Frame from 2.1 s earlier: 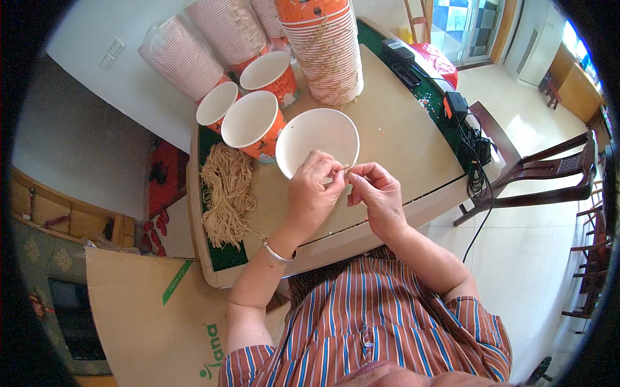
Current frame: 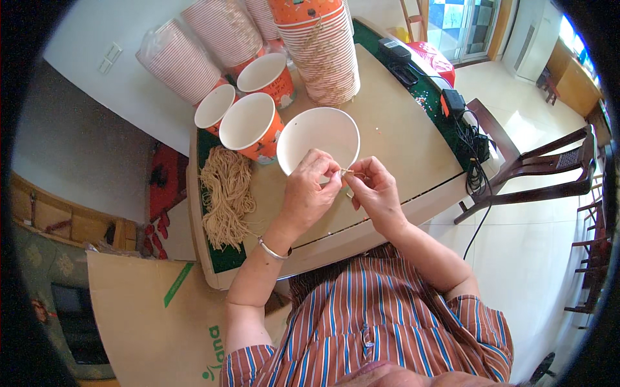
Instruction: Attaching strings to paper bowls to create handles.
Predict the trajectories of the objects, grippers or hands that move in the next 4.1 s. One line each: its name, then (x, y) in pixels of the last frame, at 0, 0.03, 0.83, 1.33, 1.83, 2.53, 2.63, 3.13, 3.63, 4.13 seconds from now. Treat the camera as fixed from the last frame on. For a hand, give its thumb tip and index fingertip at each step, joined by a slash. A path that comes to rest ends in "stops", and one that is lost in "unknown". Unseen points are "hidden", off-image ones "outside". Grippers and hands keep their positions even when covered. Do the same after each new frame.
left hand: (337, 174)/(336, 170) (337, 174)/(336, 171) (341, 175)/(340, 167) (336, 175)/(339, 169) (334, 174)/(337, 171) (334, 171)/(335, 170) (334, 171)/(335, 169) (334, 168)/(336, 162) (336, 169)/(334, 166) (332, 170)/(332, 158)

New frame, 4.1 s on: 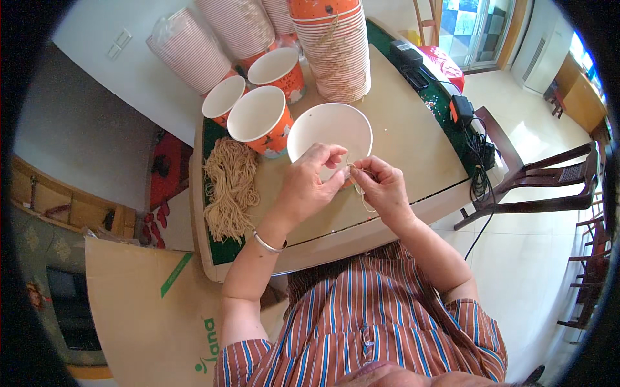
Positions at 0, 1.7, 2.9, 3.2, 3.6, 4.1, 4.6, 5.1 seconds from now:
left hand: (341, 168)/(341, 156) (342, 164)/(343, 162) (343, 164)/(342, 162) (343, 162)/(342, 162) (343, 164)/(344, 162) (353, 165)/(354, 163) (351, 167)/(352, 164) (349, 167)/(348, 163)
right hand: (352, 172)/(351, 172) (354, 170)/(351, 171) (354, 168)/(351, 169) (354, 170)/(350, 171) (360, 171)/(357, 168) (364, 175)/(368, 169) stops

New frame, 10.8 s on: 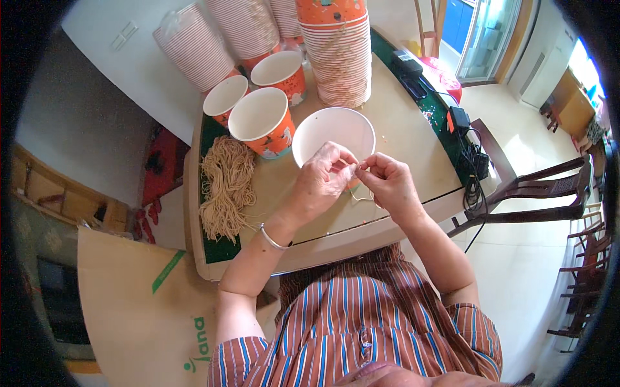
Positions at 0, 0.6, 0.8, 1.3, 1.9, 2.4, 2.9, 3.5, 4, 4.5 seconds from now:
left hand: (351, 170)/(351, 163) (357, 177)/(354, 169) (357, 178)/(355, 170) (355, 176)/(349, 173) (358, 184)/(352, 177) (355, 176)/(351, 170) (355, 178)/(351, 173) (353, 175)/(353, 164) (353, 175)/(348, 170) (352, 175)/(350, 169)
right hand: (356, 173)/(358, 173) (363, 168)/(362, 168) (365, 165)/(365, 167) (365, 170)/(365, 170) (369, 171)/(368, 172) (365, 174)/(365, 175) (373, 175)/(369, 167) (372, 176)/(366, 168) (363, 179)/(361, 170) (358, 177)/(360, 171)

